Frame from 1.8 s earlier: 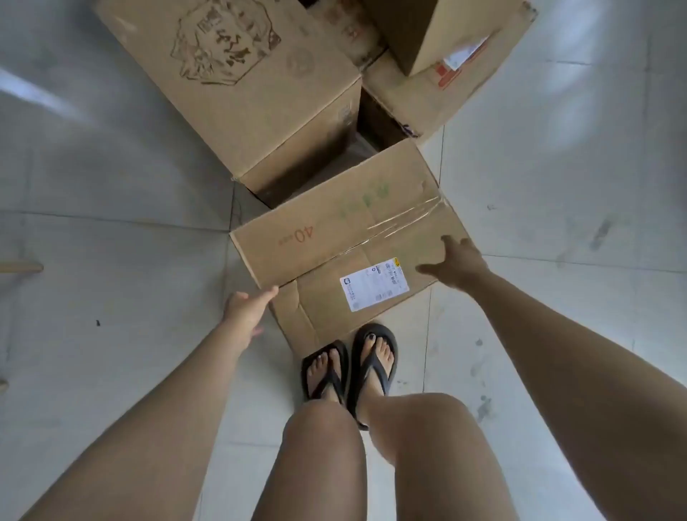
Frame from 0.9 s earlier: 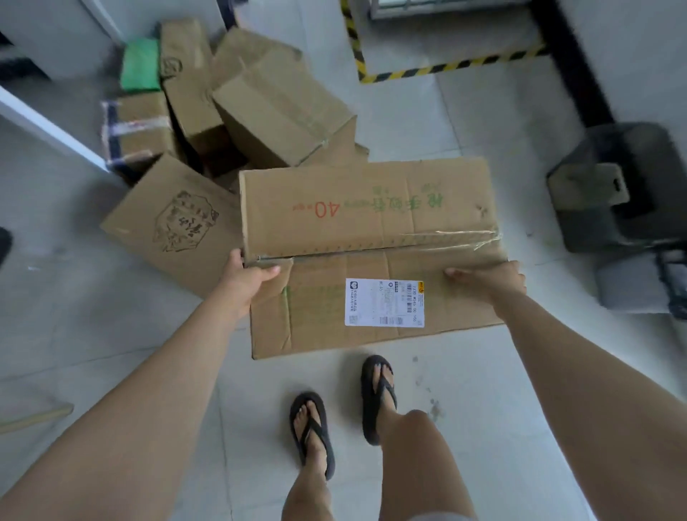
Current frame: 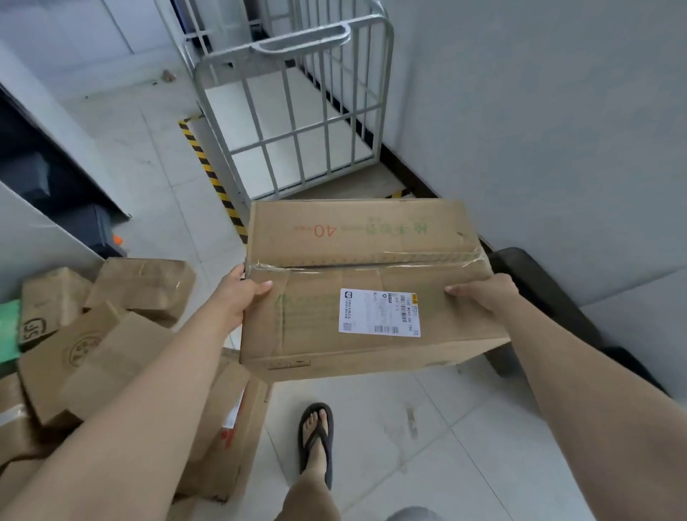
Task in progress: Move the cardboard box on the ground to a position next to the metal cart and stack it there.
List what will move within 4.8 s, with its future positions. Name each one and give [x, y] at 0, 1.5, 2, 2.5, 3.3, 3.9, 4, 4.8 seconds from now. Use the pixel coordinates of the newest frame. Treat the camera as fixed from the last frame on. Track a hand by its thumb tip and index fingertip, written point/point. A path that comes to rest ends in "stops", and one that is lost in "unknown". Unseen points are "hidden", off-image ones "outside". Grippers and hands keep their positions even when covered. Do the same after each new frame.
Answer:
cardboard box with red 40 and green print: [367, 281] [380, 200] stops
plain cardboard box with clear tape: [118, 365] [118, 365] [118, 365] [118, 365] [203, 321] [348, 253] [361, 253] [379, 187]
left hand: [271, 285]/[265, 265] [309, 147]/[308, 149] [167, 247]/[167, 249] [71, 463]/[69, 469] [136, 364]/[121, 356] [307, 238]/[305, 233] [329, 238]/[325, 236] [355, 163]/[350, 162]
right hand: [440, 286]/[486, 285] [389, 147]/[394, 150] [264, 177]/[269, 175] [155, 350]/[171, 328] [211, 293]/[218, 282] [386, 225]/[386, 220] [401, 216]/[401, 209] [416, 141]/[416, 133]

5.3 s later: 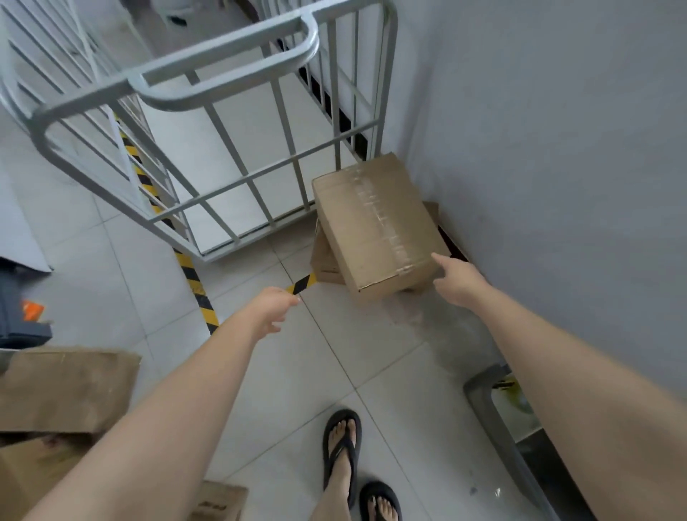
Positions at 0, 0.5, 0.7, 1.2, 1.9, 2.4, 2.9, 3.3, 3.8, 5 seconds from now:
cardboard box with TOP logo and red print: [218, 503] [218, 503] [218, 503] [218, 503] [193, 517] [199, 499] [227, 431] [255, 340] [260, 299] [260, 299]
left hand: [298, 299]/[295, 299] [178, 429]/[184, 405] outside outside outside outside outside [108, 484]/[102, 459] [184, 369]/[172, 355] outside
right hand: [439, 280]/[435, 251] [354, 343]/[326, 311] [245, 467]/[240, 422] outside outside outside/[163, 518] [188, 505]/[200, 476] [271, 374]/[287, 350] [293, 328]/[308, 305] outside

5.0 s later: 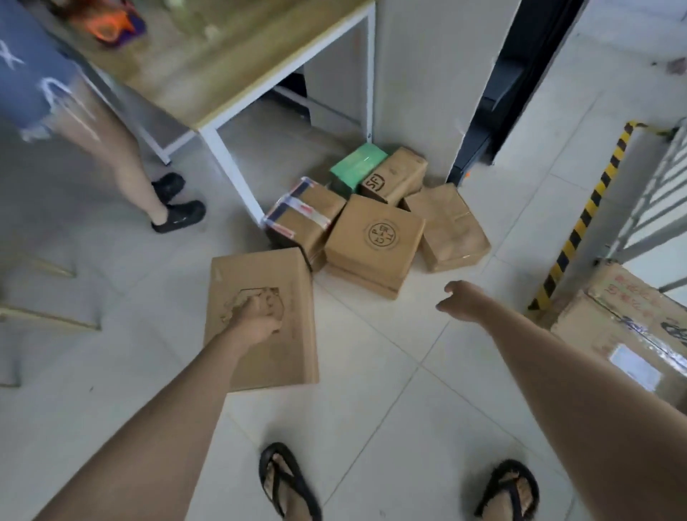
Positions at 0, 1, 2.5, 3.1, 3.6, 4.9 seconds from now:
large cardboard box with shield emblem: [261, 317] [278, 334] [330, 375] [528, 432] [616, 487] [630, 326]
left hand: [281, 325]/[264, 304] [180, 266]/[181, 255] [235, 249]/[245, 236] [498, 312]/[499, 285] outside outside
right hand: [442, 303]/[448, 287] [268, 313]/[284, 317] [255, 465]/[275, 474] outside outside outside

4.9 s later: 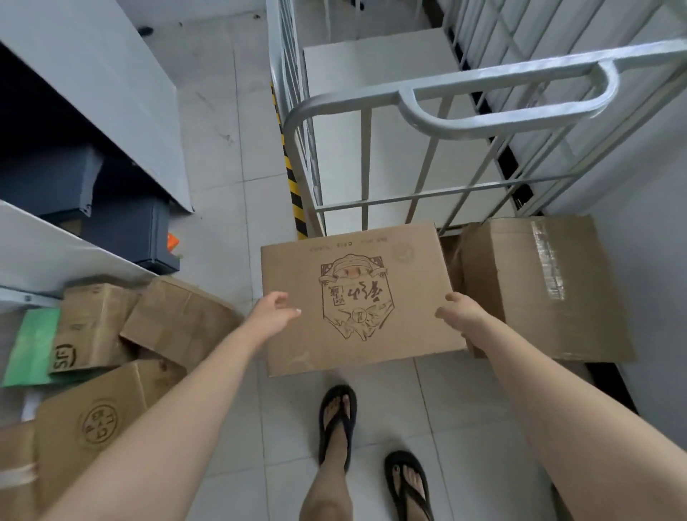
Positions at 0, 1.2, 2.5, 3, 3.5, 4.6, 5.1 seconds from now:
large cardboard box with shield emblem: [360, 298] [348, 288] stops
cardboard box with round letter logo: [97, 424] [97, 424] [130, 410] [207, 396] [450, 461] [461, 454] [461, 454]
left hand: [301, 310]/[287, 295] outside outside outside outside outside outside
right hand: [439, 311]/[446, 298] outside [75, 418]/[112, 414] outside outside outside outside

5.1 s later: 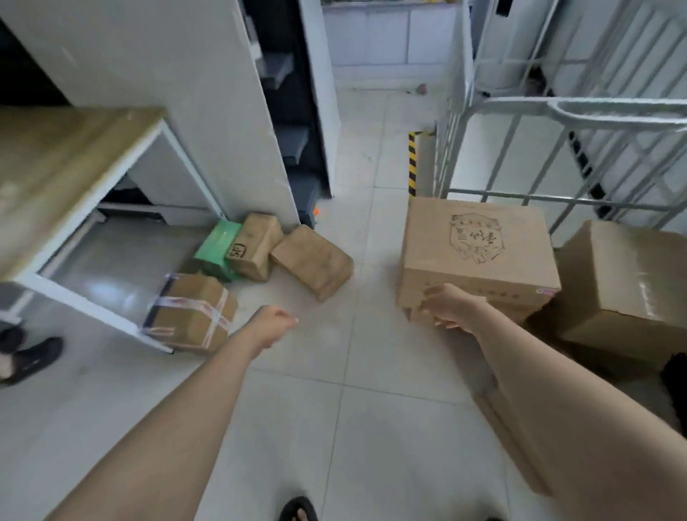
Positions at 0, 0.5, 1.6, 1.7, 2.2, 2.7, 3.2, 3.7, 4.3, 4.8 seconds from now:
cardboard box with blue stripe and red-white tape: [193, 312] [193, 312] [189, 303] [188, 292] [185, 215] [348, 298] [641, 450] outside stops
left hand: [301, 323]/[296, 324] [91, 301]/[90, 301] [154, 309]/[153, 313] [144, 300]/[141, 300] [101, 201]/[102, 196] [277, 214]/[269, 227] [559, 420]/[560, 398] [618, 385]/[592, 361] [627, 444]/[621, 442] [331, 345]/[319, 338]
right hand: [421, 309]/[420, 304] [220, 255]/[237, 248] [187, 271]/[208, 264] [186, 256]/[208, 257] [200, 152]/[204, 182] [407, 244]/[413, 281] outside outside outside [475, 329]/[472, 317]

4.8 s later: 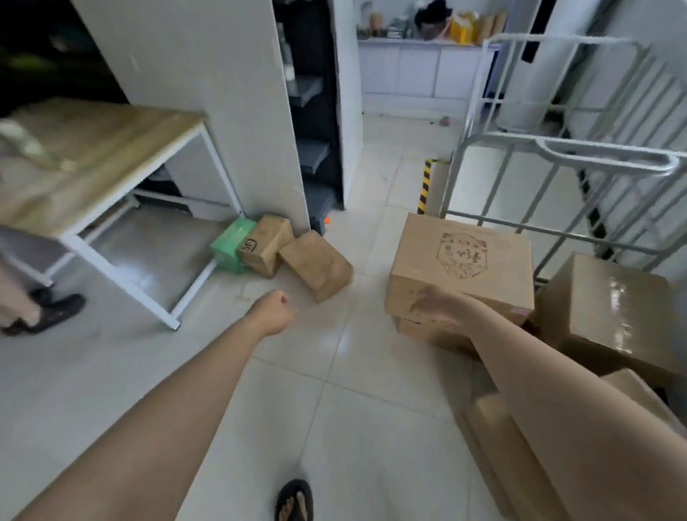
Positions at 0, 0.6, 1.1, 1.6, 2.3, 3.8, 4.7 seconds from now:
flat wrinkled cardboard box: [317, 264] [317, 264] [317, 264] [321, 274] [339, 241] [404, 422] [404, 422]
left hand: [295, 307]/[288, 303] [208, 220]/[211, 219] [267, 201]/[271, 205] [302, 251]/[290, 245] [299, 185]/[295, 187] [396, 326]/[401, 314] [266, 301]/[267, 297]
right hand: [414, 310]/[418, 303] [303, 218]/[314, 217] [318, 212]/[326, 215] [329, 268]/[335, 284] [349, 206]/[358, 227] [404, 416]/[409, 421] [372, 366]/[383, 361]

